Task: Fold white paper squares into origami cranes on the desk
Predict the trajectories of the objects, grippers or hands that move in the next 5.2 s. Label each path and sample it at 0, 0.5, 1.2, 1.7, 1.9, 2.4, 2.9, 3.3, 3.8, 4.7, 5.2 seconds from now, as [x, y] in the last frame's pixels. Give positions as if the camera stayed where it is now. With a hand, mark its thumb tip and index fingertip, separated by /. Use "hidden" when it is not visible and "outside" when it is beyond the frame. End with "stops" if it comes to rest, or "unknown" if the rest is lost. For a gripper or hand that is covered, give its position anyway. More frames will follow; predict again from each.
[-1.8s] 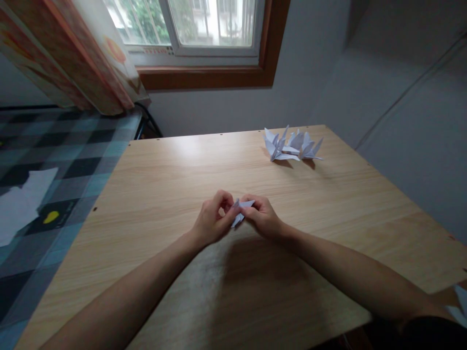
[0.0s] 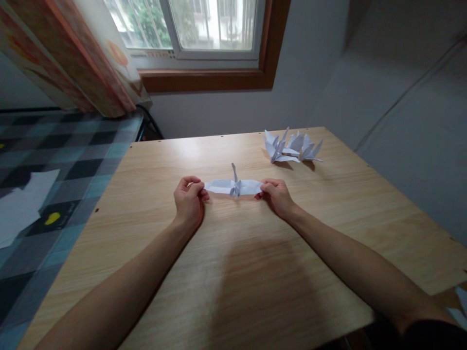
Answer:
white origami crane / creased paper square: [235, 188] [262, 157] [265, 152] [269, 166] [269, 166] [269, 166] [269, 166] [269, 166] [262, 161] [235, 188] [242, 188]
left hand: [204, 185]/[196, 182] [206, 185]/[199, 184] [205, 185]/[199, 183] [173, 177]/[166, 176] [153, 172]/[152, 171] [220, 265]/[224, 209] [222, 271]/[227, 218] [201, 202]/[206, 204] [228, 184]/[224, 180] [237, 195]/[225, 190] [241, 202]/[234, 184]
right hand: [259, 187]/[262, 193] [271, 166]/[271, 167] [279, 160]/[280, 161] [306, 164]/[306, 171] [328, 164]/[322, 172] [275, 266]/[260, 204] [266, 267]/[246, 217] [274, 198]/[276, 181] [271, 163]/[265, 159] [238, 195]/[240, 195] [241, 190]/[247, 194]

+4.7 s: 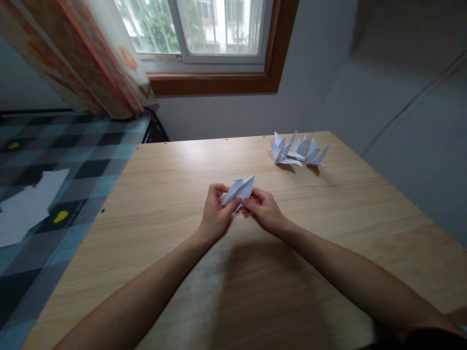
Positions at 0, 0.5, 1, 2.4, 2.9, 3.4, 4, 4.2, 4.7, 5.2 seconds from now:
white origami crane / creased paper square: [239, 193] [246, 192] [244, 193] [243, 199] [241, 202] [246, 200] [250, 193] [250, 192] [254, 194] [242, 203]
left hand: [241, 200]/[229, 194] [245, 207]/[238, 189] [251, 216]/[240, 196] [245, 207]/[233, 195] [243, 205]/[237, 190] [244, 206]/[241, 203] [249, 211]/[242, 191] [249, 211]/[242, 191] [243, 202]/[239, 197] [249, 213]/[239, 203]
right hand: [243, 200]/[244, 199] [245, 195]/[252, 199] [238, 209]/[244, 198] [244, 199]/[251, 191] [245, 199]/[248, 201] [251, 194]/[254, 196] [248, 191]/[252, 190] [254, 185]/[257, 189] [254, 185]/[262, 185] [242, 201]/[250, 201]

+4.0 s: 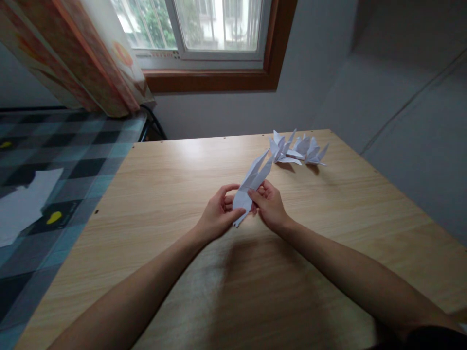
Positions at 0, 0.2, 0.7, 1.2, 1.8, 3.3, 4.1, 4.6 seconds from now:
white origami crane / creased paper square: [248, 193] [249, 191] [252, 194] [240, 203] [241, 200] [243, 201] [245, 208] [240, 201]
left hand: [248, 211]/[240, 191] [247, 211]/[241, 190] [242, 202]/[237, 196] [248, 213]/[237, 202] [239, 202]/[232, 184] [241, 205]/[229, 185] [243, 208]/[235, 202] [236, 196]/[226, 196]
right hand: [247, 190]/[250, 189] [252, 184]/[256, 189] [253, 185]/[260, 184] [240, 201]/[248, 201] [244, 195]/[252, 190] [245, 202]/[245, 180] [249, 209]/[246, 199] [244, 201]/[252, 196]

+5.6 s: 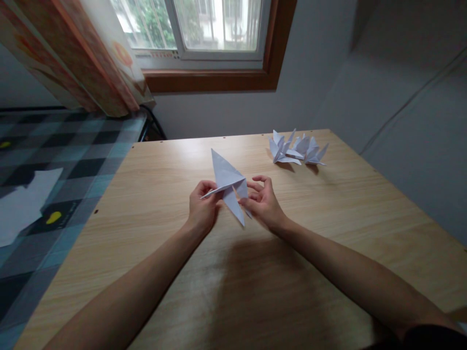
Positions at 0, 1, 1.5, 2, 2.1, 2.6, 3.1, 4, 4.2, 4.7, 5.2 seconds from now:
white origami crane / creased paper square: [229, 185] [232, 188] [238, 192] [233, 191] [229, 189] [239, 192] [234, 192] [241, 198] [243, 200] [244, 204] [245, 197]
left hand: [226, 188]/[215, 191] [222, 191]/[229, 192] [240, 200]/[238, 193] [231, 192]/[225, 184] [227, 188]/[215, 174] [233, 194]/[230, 180] [229, 190]/[223, 186] [223, 200]/[228, 201] [224, 204]/[233, 199] [230, 214]/[232, 211] [234, 211]/[240, 199]
right hand: [239, 203]/[252, 185] [243, 194]/[248, 190] [243, 196]/[250, 194] [245, 195]/[252, 184] [245, 195]/[251, 180] [242, 201]/[243, 190] [241, 205]/[245, 184] [244, 210]/[246, 212] [244, 212]/[243, 203] [244, 214]/[241, 207] [252, 199]/[249, 205]

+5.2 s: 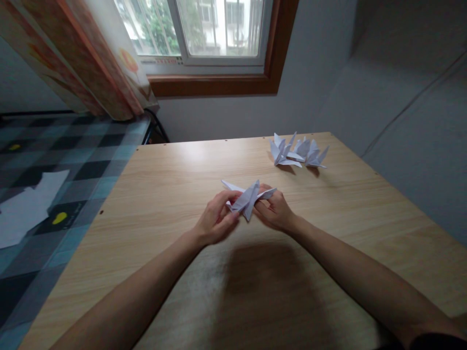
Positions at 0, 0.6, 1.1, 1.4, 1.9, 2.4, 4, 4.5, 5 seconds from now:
white origami crane / creased paper square: [247, 199] [242, 192] [242, 200] [243, 200] [242, 195] [231, 169] [199, 202] [180, 188] [168, 182]
white origami crane: [282, 157] [282, 157] [282, 157] [282, 157] [282, 157] [282, 157] hidden hidden [264, 177]
left hand: [236, 213]/[242, 201] [220, 201]/[223, 206] [225, 205]/[228, 209] [222, 201]/[223, 208] [215, 195]/[215, 198] [201, 187]/[193, 185] [217, 196]/[206, 185] [208, 180]/[201, 169] [200, 173]/[200, 163]
right hand: [254, 201]/[251, 207] [248, 207]/[254, 199] [251, 206]/[236, 202] [251, 204]/[243, 203] [254, 197]/[249, 198] [270, 175]/[271, 180] unknown

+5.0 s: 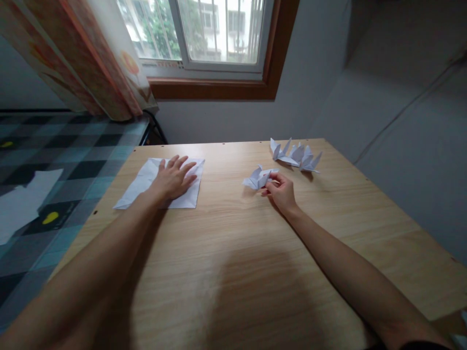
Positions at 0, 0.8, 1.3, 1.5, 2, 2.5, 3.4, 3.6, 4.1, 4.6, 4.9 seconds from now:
white origami crane: [259, 181] [247, 192] [243, 188] [245, 190] [243, 186] [243, 184] [243, 192] [243, 194] [250, 190] [242, 199] [241, 199]
left hand: [196, 176]/[196, 165] [251, 209]/[239, 203] [246, 203]/[246, 199] [245, 202]/[246, 201] [242, 199]/[237, 199] [238, 197]/[238, 190] [241, 200]/[241, 187] [246, 203]/[241, 186] [245, 202]/[243, 201] [244, 195]/[236, 192] [244, 198]/[236, 196]
right hand: [264, 182]/[264, 178] [250, 197]/[254, 188] [240, 205]/[246, 200] [241, 203]/[247, 199] [241, 199]/[250, 194] [247, 194]/[250, 191] [246, 194]/[247, 192] [246, 194]/[247, 193] [255, 189]/[257, 190] [244, 200]/[247, 203] [247, 195]/[251, 206]

